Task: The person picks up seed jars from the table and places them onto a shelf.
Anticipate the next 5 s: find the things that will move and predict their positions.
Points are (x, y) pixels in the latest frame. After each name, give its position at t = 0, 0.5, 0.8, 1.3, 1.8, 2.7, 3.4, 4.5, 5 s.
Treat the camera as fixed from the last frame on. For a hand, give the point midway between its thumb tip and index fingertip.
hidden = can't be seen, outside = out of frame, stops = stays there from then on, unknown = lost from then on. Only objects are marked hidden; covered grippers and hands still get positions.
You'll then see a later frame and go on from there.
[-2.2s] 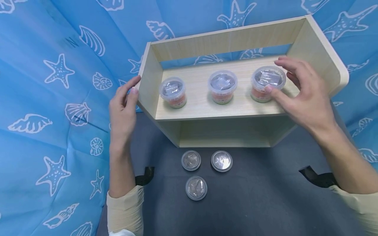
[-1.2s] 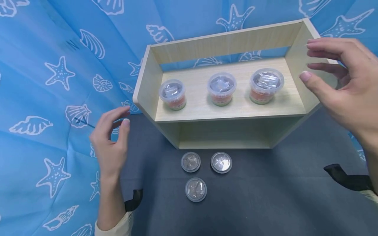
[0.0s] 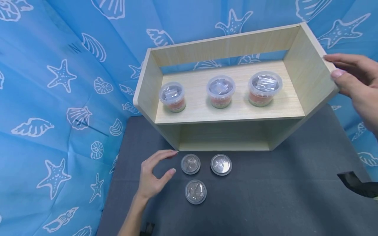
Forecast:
clear plastic jar of dark seeds: (196, 192) (196, 192) (196, 192) (196, 192) (196, 192) (197, 195) (198, 190) (194, 155) (192, 143)
left hand: (178, 160) (188, 170) (195, 177) (199, 185) (202, 190) (205, 195) (205, 191) (199, 154) (196, 142)

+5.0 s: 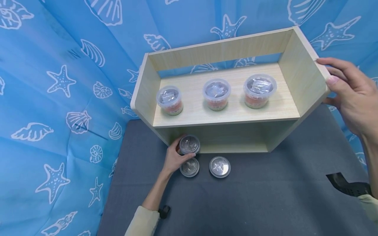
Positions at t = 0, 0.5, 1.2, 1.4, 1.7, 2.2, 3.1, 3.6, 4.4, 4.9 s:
clear plastic jar of dark seeds: (190, 167) (190, 167) (190, 167) (190, 167) (190, 167) (190, 167) (189, 167) (190, 168) (194, 164) (199, 154)
left hand: (194, 144) (196, 141) (196, 141) (194, 141) (193, 142) (188, 152) (194, 165) (194, 167) (198, 163) (205, 152)

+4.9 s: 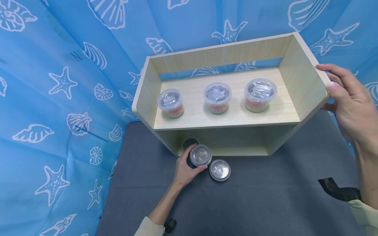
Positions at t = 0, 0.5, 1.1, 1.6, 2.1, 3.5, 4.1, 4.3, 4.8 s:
clear plastic jar of dark seeds: (200, 156) (207, 148) (216, 144) (219, 145) stops
left hand: (205, 155) (213, 147) (221, 142) (224, 142) (223, 142) (219, 148) (217, 159) (218, 163) (222, 169)

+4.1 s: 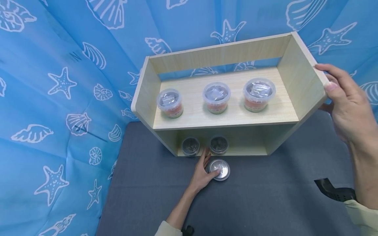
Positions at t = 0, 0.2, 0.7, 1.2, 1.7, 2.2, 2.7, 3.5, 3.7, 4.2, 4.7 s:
clear plastic jar of dark seeds: (220, 170) (220, 170) (220, 170) (220, 171) (224, 172) (234, 170) (241, 165) (249, 155) (250, 152) (252, 147) (252, 144)
left hand: (216, 159) (217, 163) (221, 169) (225, 169) (229, 170) (240, 169) (246, 163) (254, 154) (254, 150) (256, 145) (256, 142)

